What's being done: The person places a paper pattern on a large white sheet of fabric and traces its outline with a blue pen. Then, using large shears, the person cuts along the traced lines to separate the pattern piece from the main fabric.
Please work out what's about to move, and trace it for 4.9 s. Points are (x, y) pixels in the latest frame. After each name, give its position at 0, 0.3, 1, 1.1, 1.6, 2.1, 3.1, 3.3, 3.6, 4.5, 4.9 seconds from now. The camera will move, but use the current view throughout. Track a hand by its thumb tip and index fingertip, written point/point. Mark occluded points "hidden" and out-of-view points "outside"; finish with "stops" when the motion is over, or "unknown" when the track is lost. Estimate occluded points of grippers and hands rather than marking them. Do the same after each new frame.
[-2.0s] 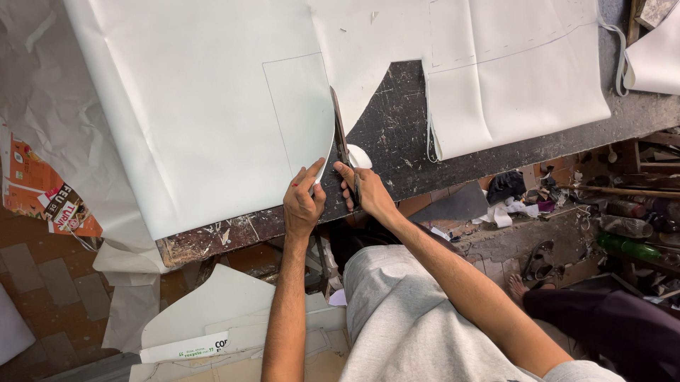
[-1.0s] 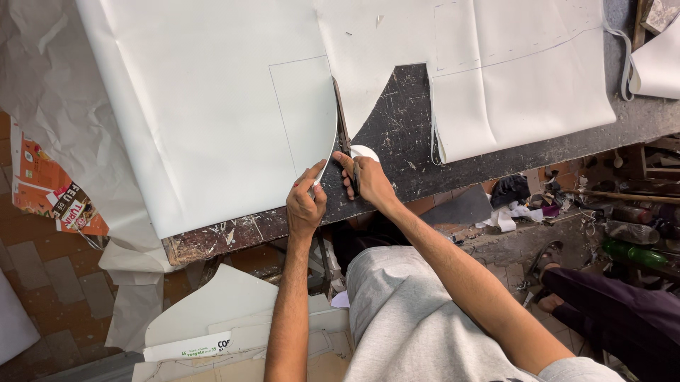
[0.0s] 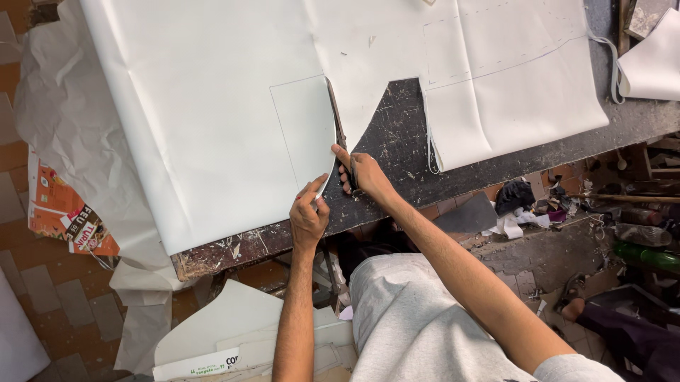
large black-handled shears: (341, 138) (340, 133) (374, 149) (384, 138) (383, 79) (378, 60) (379, 55) (379, 52) (370, 57) (359, 59) (344, 61)
left hand: (320, 194)/(316, 195) (320, 193)/(315, 194) (315, 193)/(308, 192) (313, 196)/(306, 194) (321, 201)/(317, 200) (327, 205)/(323, 206) (329, 202)/(323, 200) (329, 201)/(324, 199) stops
right hand: (332, 145)/(342, 174) (328, 142)/(341, 170) (382, 151)/(390, 180) (393, 141)/(405, 168) (395, 79)/(418, 92) (389, 49)/(416, 59) (394, 59)/(417, 51) (388, 51)/(412, 51) (382, 58)/(403, 57) (376, 65)/(397, 59) (357, 64)/(377, 64)

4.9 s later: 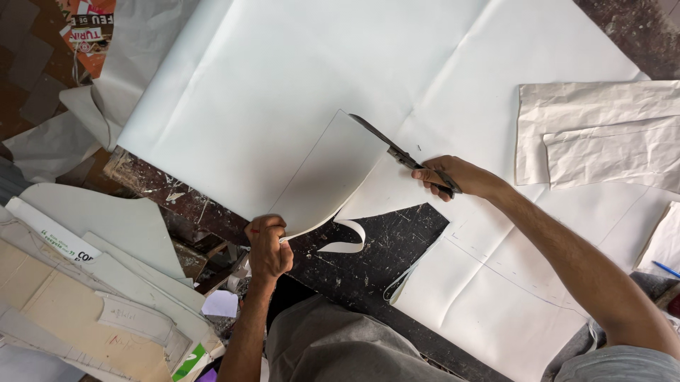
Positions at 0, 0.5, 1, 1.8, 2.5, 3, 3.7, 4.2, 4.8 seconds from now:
large black-handled shears: (407, 158) (407, 157) (404, 153) (346, 302) (243, 295) (238, 274) (230, 270) stops
rectangular white fabric piece: (330, 175) (332, 174) (332, 173) (317, 190) stops
left hand: (285, 240)/(283, 231) (286, 239)/(285, 232) (287, 239)/(286, 234) (279, 250)/(279, 244) (243, 231)/(248, 225) (244, 232)/(245, 226) (242, 231)/(245, 230) stops
right hand: (413, 173)/(427, 188) (410, 169)/(422, 185) (404, 174)/(430, 181) (344, 317)/(339, 339) (237, 311)/(226, 327) (223, 287)/(216, 299) (212, 281)/(207, 297) (208, 279)/(200, 295) (211, 276)/(204, 289)

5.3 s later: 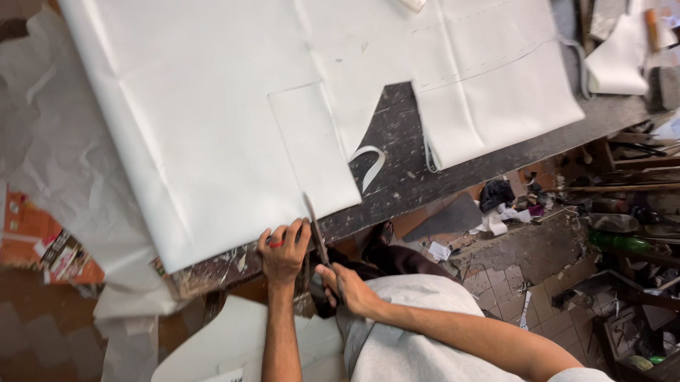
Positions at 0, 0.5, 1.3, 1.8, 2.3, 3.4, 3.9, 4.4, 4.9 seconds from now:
large black-handled shears: (322, 249) (325, 250) (324, 249) (320, 235) (320, 235) (311, 205) (311, 209) (303, 189) (303, 188)
right hand: (320, 266)/(328, 284) (322, 269)/(331, 289) (322, 269)/(332, 290) (317, 257)/(327, 276) (320, 251)/(328, 273) (314, 216)/(317, 244) (308, 223)/(317, 247) (307, 196)/(308, 230) (302, 199)/(308, 228)

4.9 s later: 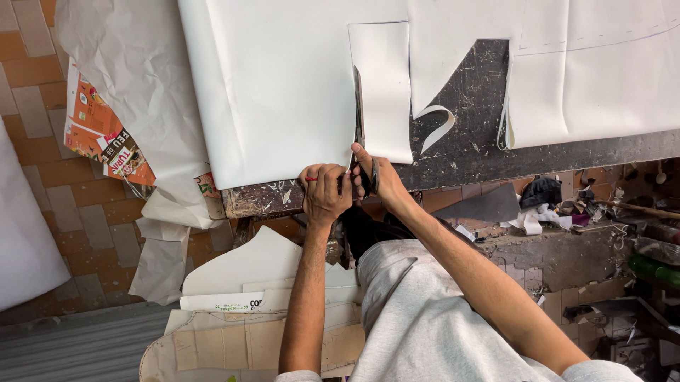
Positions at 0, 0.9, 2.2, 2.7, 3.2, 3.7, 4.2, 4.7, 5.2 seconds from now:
large black-handled shears: (361, 134) (360, 111) (355, 97) (348, 95) (377, 154) (461, 98) (524, 81) (527, 88) (527, 88)
rectangular white fabric piece: (384, 91) (384, 91) (384, 91) (384, 91) (384, 91) (380, 88) (618, 120) outside outside
left hand: (348, 171)/(343, 169) (346, 172)/(342, 169) (345, 171)/(340, 170) (343, 170)/(337, 169) (364, 176)/(352, 157) (374, 156)/(374, 156) (631, 122)/(634, 111) (560, 128)/(559, 93) (505, 150)/(496, 133)
right hand: (358, 145)/(356, 176) (358, 117)/(355, 153) (348, 99)/(350, 134) (347, 101)/(347, 133) (414, 162)/(423, 191) (520, 122)/(528, 115) (653, 117)/(666, 74) outside (651, 61)/(654, 45)

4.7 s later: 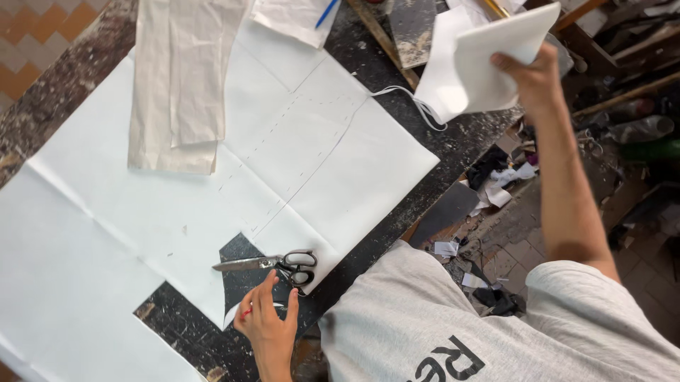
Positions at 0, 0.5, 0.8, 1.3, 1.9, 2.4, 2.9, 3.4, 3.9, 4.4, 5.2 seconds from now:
large black-handled shears: (270, 263) (270, 263) (261, 264) (269, 262) (329, 226) (427, 77) (419, 71) (409, 72) (385, 73) (398, 69) (434, 64)
rectangular white fabric piece: (501, 58) (475, 58) stops
left hand: (296, 293)/(273, 273) (299, 303)/(284, 295) (305, 306)/(288, 300) (303, 304)/(289, 300) (302, 304)/(293, 301) (381, 193)/(362, 179) (400, 135)/(374, 119) (406, 137)/(379, 122) (401, 127)/(372, 118) (400, 128)/(377, 116) (401, 120)/(380, 109)
right hand: (492, 57)/(491, 48) (346, 165)/(339, 152) (294, 278)/(284, 261) (299, 275)/(295, 258) (345, 246)/(361, 243) (441, 97)/(458, 97) (443, 80)/(455, 73) (433, 77)/(442, 69) (409, 82)/(423, 75) (424, 75)/(438, 68) (468, 55)/(473, 48)

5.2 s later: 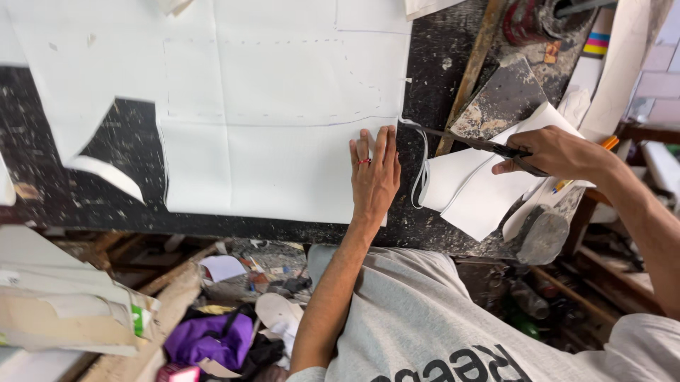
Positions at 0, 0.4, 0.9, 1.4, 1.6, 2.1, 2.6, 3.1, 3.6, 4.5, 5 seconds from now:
large black-handled shears: (475, 142) (471, 127) (471, 126) (470, 118) (468, 116) (475, 112) (464, 116) (461, 119) (465, 111) (459, 110) (462, 104)
left hand: (397, 156)/(391, 130) (403, 152)/(396, 126) (405, 155)/(398, 128) (406, 154)/(399, 128) (405, 154)/(399, 128) (405, 153)/(399, 127) (406, 153)/(400, 129) (408, 152)/(401, 129) stops
right hand: (501, 171)/(515, 166) (500, 146)/(512, 149) (497, 144)/(500, 144) (491, 142)/(508, 134) (491, 140)/(509, 129) (505, 125)/(512, 115) (488, 136)/(504, 131) (481, 137)/(500, 139) (489, 127)/(514, 129) (480, 128)/(504, 125) (483, 123)/(503, 118)

